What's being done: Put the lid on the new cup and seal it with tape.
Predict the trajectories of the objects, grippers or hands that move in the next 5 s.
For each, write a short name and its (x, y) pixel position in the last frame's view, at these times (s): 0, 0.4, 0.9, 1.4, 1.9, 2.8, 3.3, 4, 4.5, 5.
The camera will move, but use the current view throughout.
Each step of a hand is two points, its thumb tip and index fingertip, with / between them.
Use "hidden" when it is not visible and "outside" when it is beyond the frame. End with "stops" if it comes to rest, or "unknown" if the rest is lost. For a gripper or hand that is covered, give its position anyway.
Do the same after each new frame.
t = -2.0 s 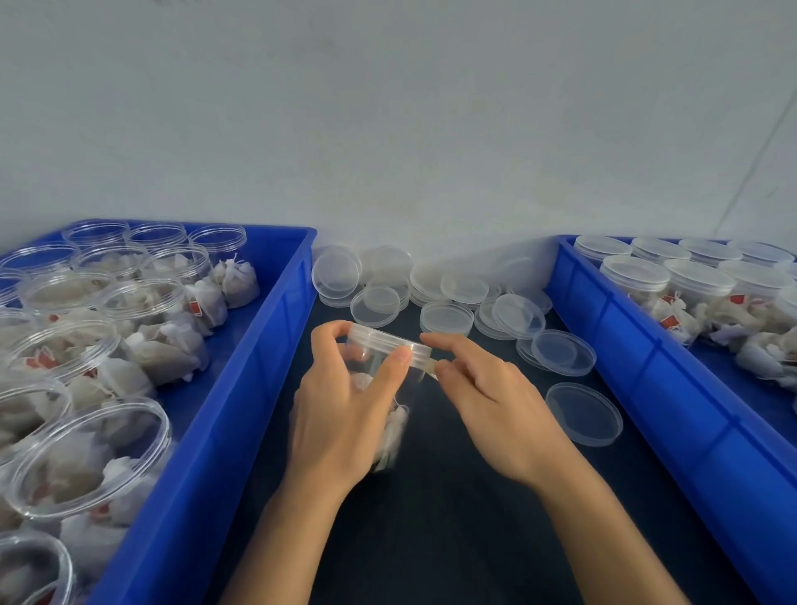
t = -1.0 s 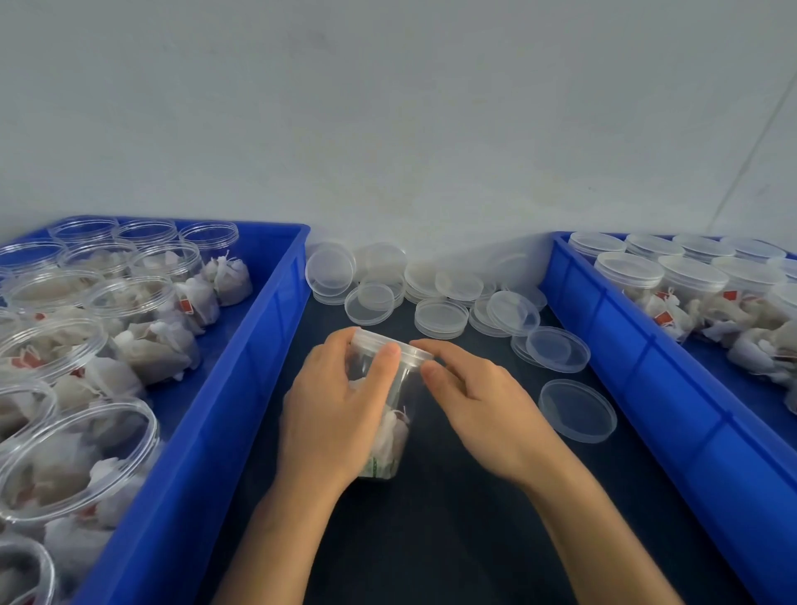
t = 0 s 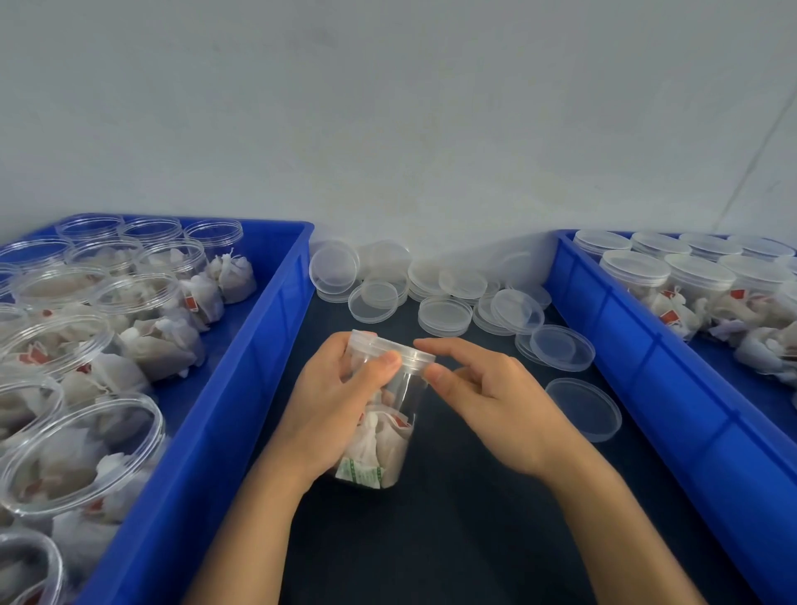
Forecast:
clear lidded cup of tea bags: (379, 412) (384, 410) (386, 391) (378, 404) (386, 414) (372, 387) (376, 387) (368, 377) (344, 363) (357, 366)
roll of clear tape: hidden hidden hidden hidden hidden (459, 376) (461, 373) (456, 369) (534, 340) (473, 357)
left hand: (392, 356)/(390, 340) (392, 365)/(384, 336) (409, 359)/(390, 329) (383, 342)/(387, 344) (386, 346)/(398, 351) (419, 358)/(353, 313) (417, 354)/(352, 307) (412, 341)/(326, 316) (391, 331)/(312, 308) (411, 347)/(335, 311)
right hand: (431, 369)/(415, 344) (426, 375)/(404, 364) (423, 362)/(399, 356) (441, 366)/(421, 349) (441, 374)/(420, 346) (430, 365)/(432, 368) (427, 363)/(433, 370) (427, 349)/(444, 365) (512, 328)/(517, 344) (448, 341)/(456, 344)

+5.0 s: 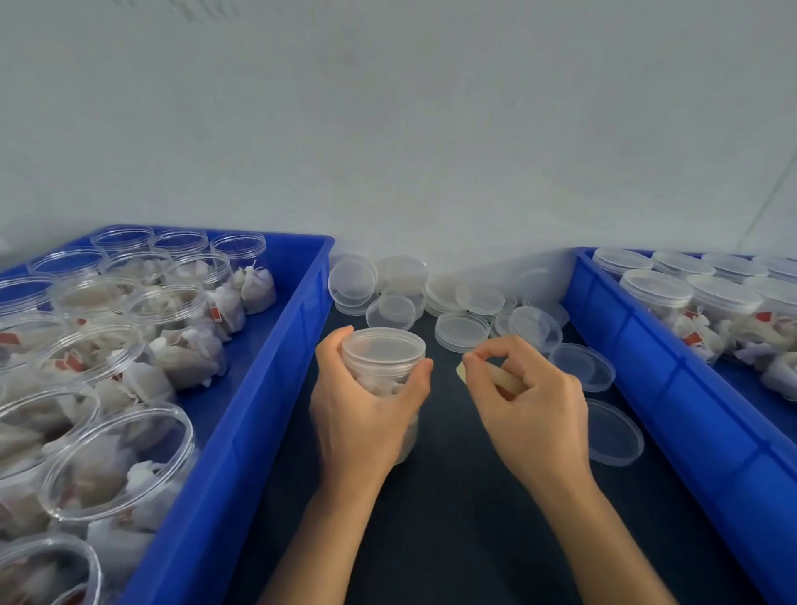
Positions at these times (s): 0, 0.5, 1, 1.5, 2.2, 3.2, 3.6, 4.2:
roll of clear tape: (494, 377) (475, 393) (474, 391) (474, 385) (490, 393) (498, 413) (468, 397) (439, 411)
left hand: (432, 365)/(357, 327) (415, 355)/(334, 317) (451, 370)/(443, 372) (450, 366)/(450, 383) (455, 378)/(448, 388) (464, 396)/(482, 407) (374, 353)/(345, 323) (391, 365)/(377, 328)
right hand: (469, 360)/(477, 362) (498, 377)/(461, 368) (496, 381)/(458, 371) (495, 378)/(476, 382) (483, 386)/(475, 395) (524, 396)/(506, 409) (481, 387)/(474, 395) (428, 421)/(417, 420)

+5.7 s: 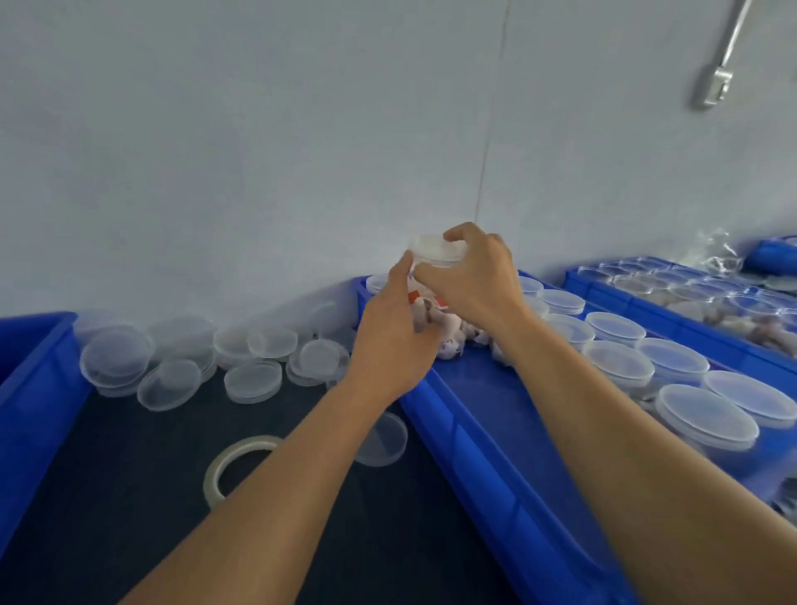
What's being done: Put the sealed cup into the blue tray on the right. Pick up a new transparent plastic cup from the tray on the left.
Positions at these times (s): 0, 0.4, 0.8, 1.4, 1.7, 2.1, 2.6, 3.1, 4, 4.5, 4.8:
clear lidded cup of tea bags: (435, 284) (472, 347) (474, 339) (460, 345) hidden hidden hidden hidden hidden hidden hidden
clear plastic cup of tea bags: outside outside outside outside outside outside outside outside (107, 444) (116, 441) (114, 441)
translucent round plastic lid: (253, 378) (253, 378) (253, 378) (253, 378) (253, 378) (253, 378) (253, 378) (253, 378) (248, 379) (245, 379) (242, 354)
left hand: (427, 317)/(410, 249) (459, 355)/(452, 345) (460, 348)/(461, 335) (172, 476)/(197, 462) (129, 487)/(151, 477) (54, 473)/outside unknown
right hand: (419, 267)/(443, 237) (450, 329)/(481, 310) (461, 325)/(487, 314) (186, 460)/(193, 461) (156, 492)/(166, 490) outside outside outside (122, 407)/(91, 383) (241, 399)/(243, 385) (236, 359)/(238, 352)

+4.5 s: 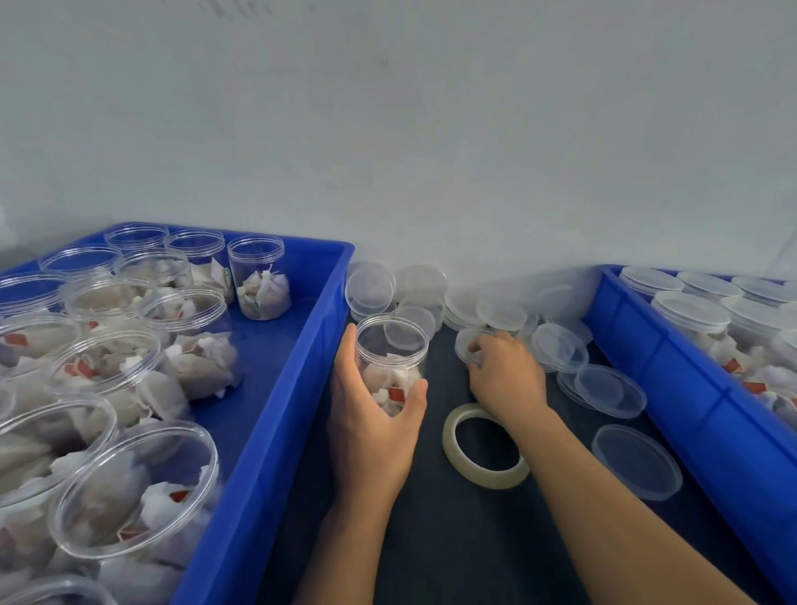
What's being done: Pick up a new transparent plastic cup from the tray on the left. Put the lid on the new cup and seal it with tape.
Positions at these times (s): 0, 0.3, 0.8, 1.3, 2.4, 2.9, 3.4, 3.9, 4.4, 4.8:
clear plastic cup of tea bags: (391, 367) (390, 366) (401, 374) (417, 380) (438, 393) (439, 392) (438, 398) (441, 397) (422, 391) (422, 392)
translucent round plastic lid: (476, 343) (489, 319) (422, 332) (430, 339) (462, 363) (462, 363) (461, 367) (463, 367) (432, 345) (429, 348)
left hand: (421, 383)/(351, 326) (421, 383)/(354, 327) (432, 386)/(372, 321) (448, 395)/(385, 325) (473, 419)/(422, 337) (477, 421)/(428, 329) (477, 432)/(438, 341) (479, 427)/(431, 343) (461, 418)/(400, 343) (471, 405)/(408, 334)
right hand: (474, 362)/(476, 349) (491, 322)/(488, 316) (443, 310)/(437, 334) (451, 317)/(443, 312) (472, 378)/(447, 339) (459, 369)/(440, 330) (469, 406)/(428, 344) (431, 361)/(425, 337) (415, 343)/(421, 346) (405, 356)/(407, 342)

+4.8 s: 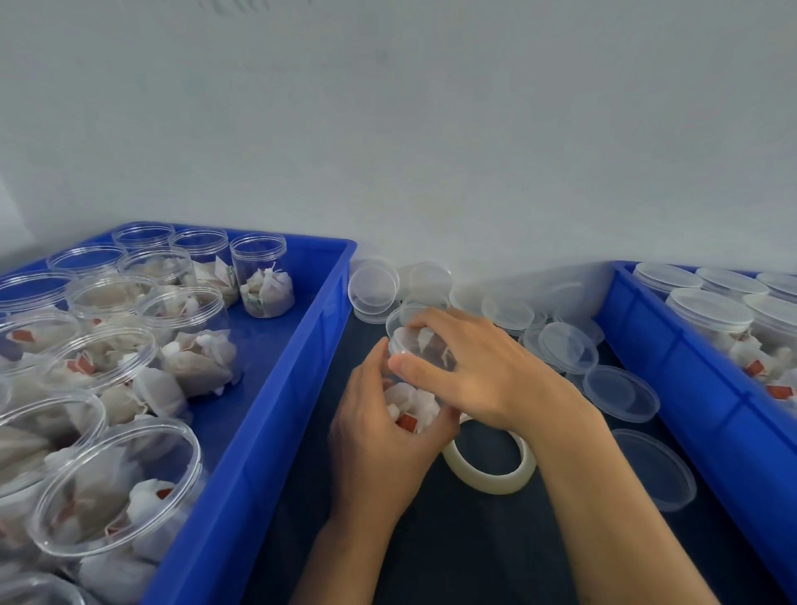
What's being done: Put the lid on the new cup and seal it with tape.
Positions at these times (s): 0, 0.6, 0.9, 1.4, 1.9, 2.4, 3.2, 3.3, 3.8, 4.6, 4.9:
roll of clear tape: (489, 452) (489, 452) (489, 452) (485, 442) (507, 408) (492, 420) (498, 399) stops
clear plastic cup of tea bags: (416, 392) (414, 386) (389, 375) (400, 377) (400, 386) stops
translucent round plastic lid: (423, 347) (419, 338) (389, 343) (402, 347) stops
left hand: (466, 406)/(403, 333) (460, 401)/(390, 344) (438, 382)/(360, 351) (441, 392)/(375, 355) (470, 412)/(468, 377) (462, 409)/(461, 382) (465, 403)/(461, 393) (466, 402)/(462, 394) (463, 402)/(464, 405) (456, 406)/(463, 414) (468, 415)/(470, 424)
right hand: (396, 355)/(403, 341) (390, 343)/(404, 341) (441, 308)/(437, 294) (453, 459)/(478, 461) (498, 404)/(491, 385) (493, 406)/(472, 390) (491, 418)/(483, 408) (493, 419)/(483, 409) (493, 426)/(486, 414) (492, 427)/(489, 421) (498, 422)/(497, 413)

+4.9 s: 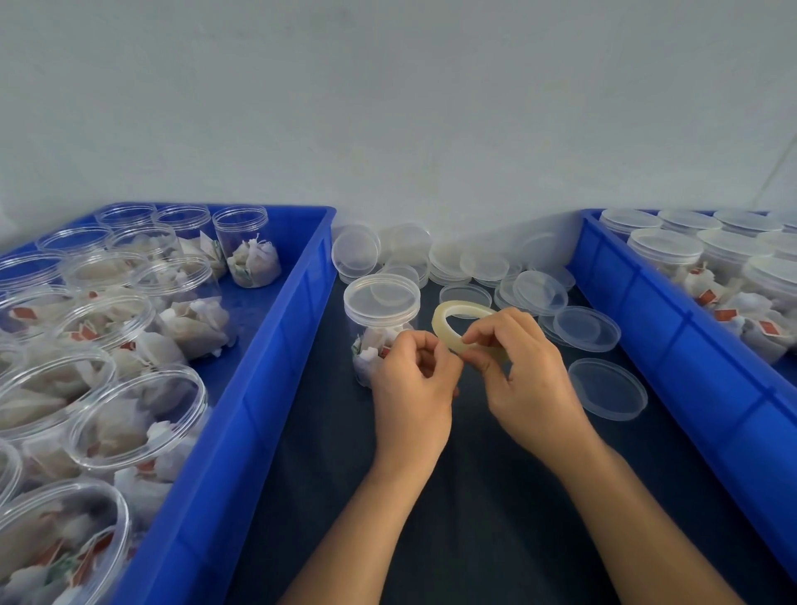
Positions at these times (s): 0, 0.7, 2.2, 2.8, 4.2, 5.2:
roll of clear tape: (467, 329) (479, 322) (478, 356) (467, 363) (497, 355) (504, 356)
clear plastic cup of tea bags: (381, 329) (381, 329) (381, 329) (381, 329) (398, 331) (428, 348)
translucent round plastic lid: (382, 298) (382, 298) (382, 298) (382, 298) (400, 295) (438, 316)
left hand: (444, 350)/(445, 357) (468, 348)/(467, 334) (452, 339)/(455, 336) (441, 333)/(448, 337) (426, 332)/(366, 265) (454, 351)/(407, 271)
right hand: (471, 354)/(468, 345) (483, 347)/(476, 339) (471, 345)/(469, 337) (455, 351)/(444, 330) (465, 337)/(470, 357) (470, 331)/(469, 352)

